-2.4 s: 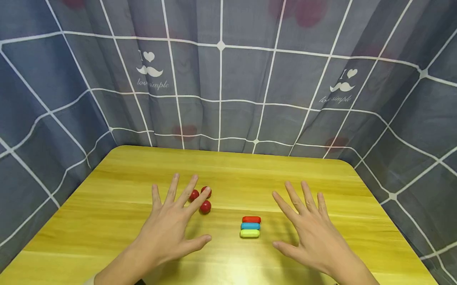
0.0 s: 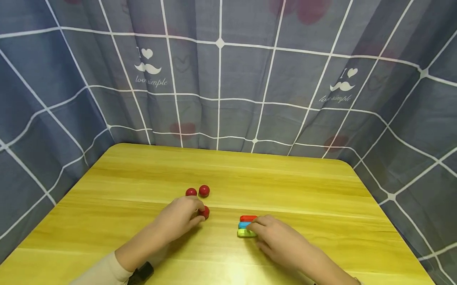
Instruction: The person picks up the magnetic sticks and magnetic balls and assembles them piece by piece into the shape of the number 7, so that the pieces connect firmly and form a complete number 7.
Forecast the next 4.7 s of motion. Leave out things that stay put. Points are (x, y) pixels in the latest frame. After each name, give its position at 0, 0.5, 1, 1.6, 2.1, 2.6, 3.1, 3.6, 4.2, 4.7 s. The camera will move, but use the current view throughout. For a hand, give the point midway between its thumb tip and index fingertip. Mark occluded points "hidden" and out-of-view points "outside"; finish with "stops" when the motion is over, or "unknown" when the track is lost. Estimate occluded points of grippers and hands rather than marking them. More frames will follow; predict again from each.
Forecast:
red magnetic ball: (204, 212) (204, 217) (205, 226) (206, 232) (211, 240) (216, 245) (216, 247) (217, 250) (212, 254) (210, 254)
lime green magnetic stick: (247, 233) (247, 235) (246, 239) (250, 242) (252, 242) (249, 245) (242, 246) (234, 247) (229, 256) (225, 254)
left hand: (203, 218) (203, 221) (203, 230) (205, 237) (210, 245) (214, 251) (214, 254) (214, 256) (209, 260) (207, 261)
right hand: (250, 240) (250, 241) (247, 246) (254, 247) (258, 247) (253, 248) (246, 250) (240, 252) (235, 260) (234, 232)

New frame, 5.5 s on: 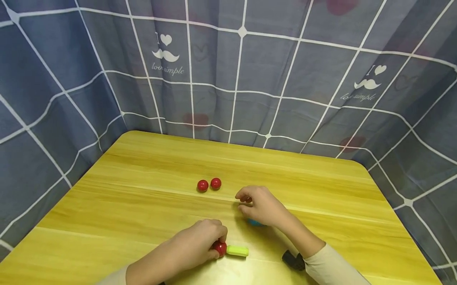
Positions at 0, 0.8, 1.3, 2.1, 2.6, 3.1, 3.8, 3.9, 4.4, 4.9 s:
red magnetic ball: (221, 249) (220, 247) (220, 248) (221, 247) (222, 246) (222, 246) (223, 243) (223, 242) (223, 239) (227, 239)
red magnetic ball: (216, 184) (215, 184) (219, 193) (227, 202) (240, 210) (252, 223) (264, 242) (264, 243) (262, 245) (259, 244)
lime green magnetic stick: (238, 251) (238, 251) (238, 251) (238, 251) (238, 251) (238, 251) (240, 245) (239, 244) (239, 241) (243, 241)
left hand: (217, 256) (217, 255) (217, 256) (220, 254) (221, 254) (221, 254) (221, 250) (221, 249) (221, 247) (225, 245)
right hand: (236, 204) (215, 187) (216, 195) (225, 205) (238, 214) (249, 228) (262, 249) (263, 250) (261, 251) (257, 250)

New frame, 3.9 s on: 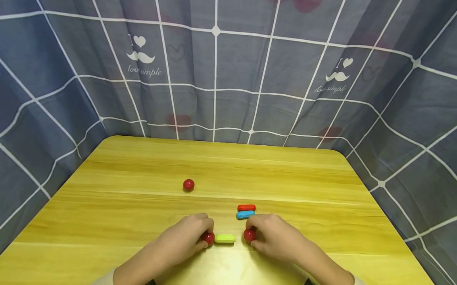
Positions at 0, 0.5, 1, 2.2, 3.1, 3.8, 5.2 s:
red magnetic ball: (208, 238) (209, 235) (213, 235) (212, 236) (213, 232) (212, 226) (211, 226)
red magnetic ball: (249, 235) (247, 237) (245, 236) (245, 237) (245, 233) (243, 228) (243, 227)
lime green magnetic stick: (225, 238) (224, 235) (228, 235) (229, 236) (228, 232) (227, 226) (226, 227)
blue magnetic stick: (246, 215) (246, 215) (246, 215) (248, 220) (257, 226) (259, 239) (239, 245)
left hand: (207, 245) (207, 242) (211, 241) (211, 242) (210, 238) (210, 232) (209, 232)
right hand: (248, 242) (247, 243) (242, 242) (246, 225) (255, 231) (257, 245) (237, 250)

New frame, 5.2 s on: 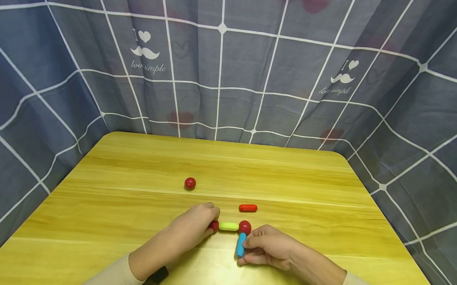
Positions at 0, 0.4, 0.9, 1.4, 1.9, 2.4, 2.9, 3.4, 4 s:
red magnetic stick: (248, 208) (248, 208) (248, 208) (248, 208) (248, 208) (248, 209) (252, 211) (257, 217) (266, 229)
right hand: (240, 250) (241, 250) (246, 249) (259, 225) (251, 209) (244, 212) (249, 215) (254, 221) (262, 234)

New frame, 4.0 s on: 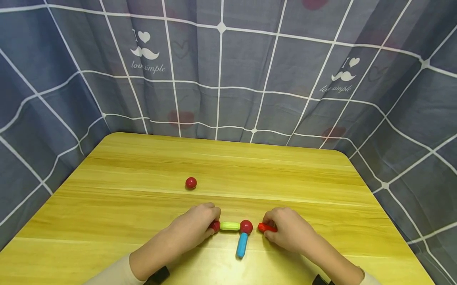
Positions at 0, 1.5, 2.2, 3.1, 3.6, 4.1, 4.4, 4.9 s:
red magnetic stick: (267, 228) (252, 269) (240, 272) stops
left hand: (213, 232) (213, 231) (213, 231) (213, 231) (213, 230) (212, 208) (203, 186) (195, 189)
right hand: (263, 233) (250, 275) (243, 277) (247, 265) (250, 233) (244, 230) stops

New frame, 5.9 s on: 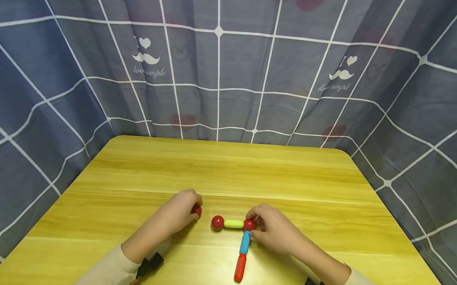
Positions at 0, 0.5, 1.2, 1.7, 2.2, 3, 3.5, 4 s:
red magnetic ball: (218, 222) (218, 222) (218, 222) (218, 222) (218, 219) (218, 204) (219, 193) (220, 188)
red magnetic ball: (249, 225) (249, 224) (249, 224) (250, 223) (249, 220) (247, 204) (246, 193) (247, 188)
red magnetic ball: (196, 211) (198, 223) (205, 243) (212, 258) (218, 259) (223, 251) (227, 237) (231, 233)
lime green magnetic stick: (233, 224) (233, 224) (233, 224) (233, 224) (234, 220) (232, 204) (233, 193) (233, 189)
red magnetic stick: (241, 268) (241, 268) (241, 268) (241, 268) (241, 263) (240, 241) (241, 227) (239, 220)
left hand: (196, 216) (197, 228) (205, 251) (211, 265) (215, 266) (221, 258) (225, 244) (230, 238)
right hand: (247, 231) (249, 227) (249, 232) (241, 260) (237, 261) (237, 238) (238, 223) (237, 219)

